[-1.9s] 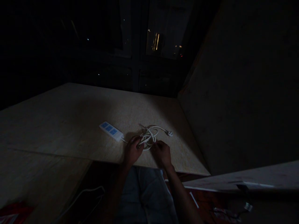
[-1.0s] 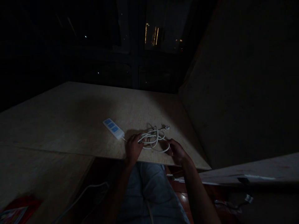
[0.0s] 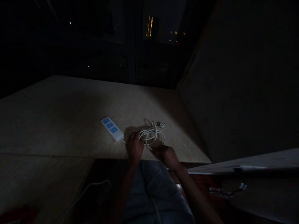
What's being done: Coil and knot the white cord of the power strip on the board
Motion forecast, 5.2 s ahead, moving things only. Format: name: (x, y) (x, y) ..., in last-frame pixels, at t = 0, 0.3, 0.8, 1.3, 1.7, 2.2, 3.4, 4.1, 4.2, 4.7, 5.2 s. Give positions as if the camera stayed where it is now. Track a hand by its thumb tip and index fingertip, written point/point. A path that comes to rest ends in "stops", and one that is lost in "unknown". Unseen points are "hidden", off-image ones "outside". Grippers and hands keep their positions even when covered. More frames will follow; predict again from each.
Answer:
left hand: (142, 137)/(142, 132) (142, 137)/(141, 132) (143, 140)/(142, 133) (151, 144)/(151, 130) (153, 139)/(152, 132) (150, 136)/(149, 131) (143, 139)/(143, 134) (144, 136)/(146, 135) (145, 136)/(146, 136) (140, 139)/(140, 139) (150, 128)/(150, 129)
right hand: (154, 152)/(152, 155) (171, 151)/(166, 152) (162, 152)/(157, 148) (151, 144)/(150, 144) (162, 145)/(158, 143) (180, 139)/(177, 138) (184, 131)/(186, 128) (149, 137)/(149, 133) (150, 137)/(150, 132) (152, 135)/(151, 131) (154, 134)/(153, 129)

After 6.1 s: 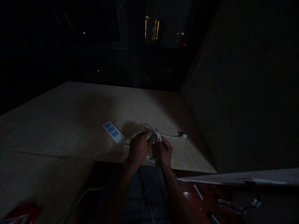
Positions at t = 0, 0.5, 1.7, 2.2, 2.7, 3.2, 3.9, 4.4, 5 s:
white and blue power strip with white cord: (114, 132) (114, 133) (113, 134) (108, 136) (112, 135) (112, 132) (81, 137) (69, 140) (73, 139)
left hand: (153, 138)/(153, 136) (125, 146)/(125, 145) (101, 142)/(107, 141) (130, 145)/(136, 150) (178, 149)/(179, 142) (128, 149)/(132, 137) (106, 141)/(107, 140) (120, 135)/(121, 129) (157, 134)/(156, 135)
right hand: (158, 140)/(157, 137) (162, 138)/(162, 136) (158, 131)/(157, 130) (156, 130)/(156, 128) (165, 163)/(163, 158) (191, 134)/(189, 127) (189, 125)/(190, 125) (183, 134)/(181, 134) (183, 142)/(181, 136)

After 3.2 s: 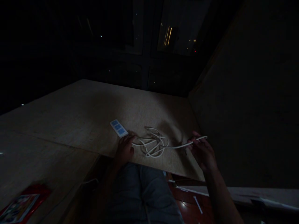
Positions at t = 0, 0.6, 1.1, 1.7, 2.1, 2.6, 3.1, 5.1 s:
white and blue power strip with white cord: (119, 129) (91, 131) (81, 132) (85, 131) (88, 127) (86, 126) (87, 127) (83, 129)
left hand: (131, 148)/(137, 137) (112, 137)/(113, 137) (126, 133)/(127, 128) (160, 137)/(160, 138) (155, 122)/(156, 123) (146, 122)/(147, 119) (164, 133)/(166, 132) (154, 136)/(157, 126)
right hand: (196, 141)/(195, 133) (195, 132)/(195, 132) (187, 140)/(185, 140) (187, 148)/(184, 142) (180, 134)/(179, 129) (166, 138)/(168, 131) (171, 138)/(170, 135) unknown

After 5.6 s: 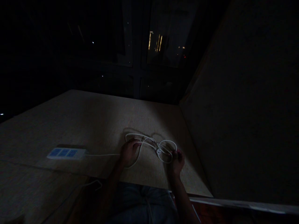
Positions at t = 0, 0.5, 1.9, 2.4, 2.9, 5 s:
left hand: (139, 143)/(141, 144) (133, 150)/(135, 150) (142, 160)/(139, 151) (145, 152)/(146, 143) (138, 135)/(135, 132) (97, 138)/(97, 135)
right hand: (176, 151)/(175, 151) (174, 151)/(174, 150) (149, 137)/(151, 137) unknown

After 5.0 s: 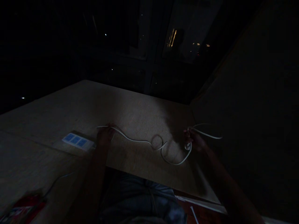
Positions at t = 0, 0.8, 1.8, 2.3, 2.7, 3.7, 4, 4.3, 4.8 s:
left hand: (107, 128)/(107, 125) (111, 149)/(103, 145) (147, 150)/(150, 150) (124, 140)/(126, 138) (120, 139)/(122, 137) (155, 160)/(157, 156) (150, 157)/(152, 155) (144, 151)/(147, 149) (149, 142)/(149, 135)
right hand: (187, 129)/(186, 131) (182, 126)/(178, 127) (188, 129)/(184, 130) (168, 137)/(165, 139) (168, 158)/(161, 158) (175, 155)/(171, 149) (159, 152)/(154, 153) (173, 138)/(167, 138) (190, 135)/(186, 132)

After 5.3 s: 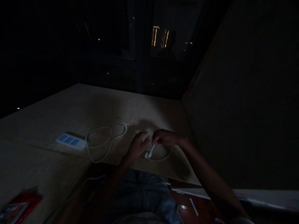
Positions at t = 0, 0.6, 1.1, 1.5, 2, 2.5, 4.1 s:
left hand: (149, 137)/(149, 133) (131, 137)/(138, 140) (128, 139)/(130, 138) (135, 141)/(132, 138) (144, 148)/(138, 150) (146, 154)/(144, 152) unknown
right hand: (156, 143)/(154, 148) (158, 135)/(157, 130) (149, 148)/(149, 146) (148, 149)/(147, 146) (151, 147)/(150, 146) (154, 146)/(153, 143) (148, 143)/(147, 144)

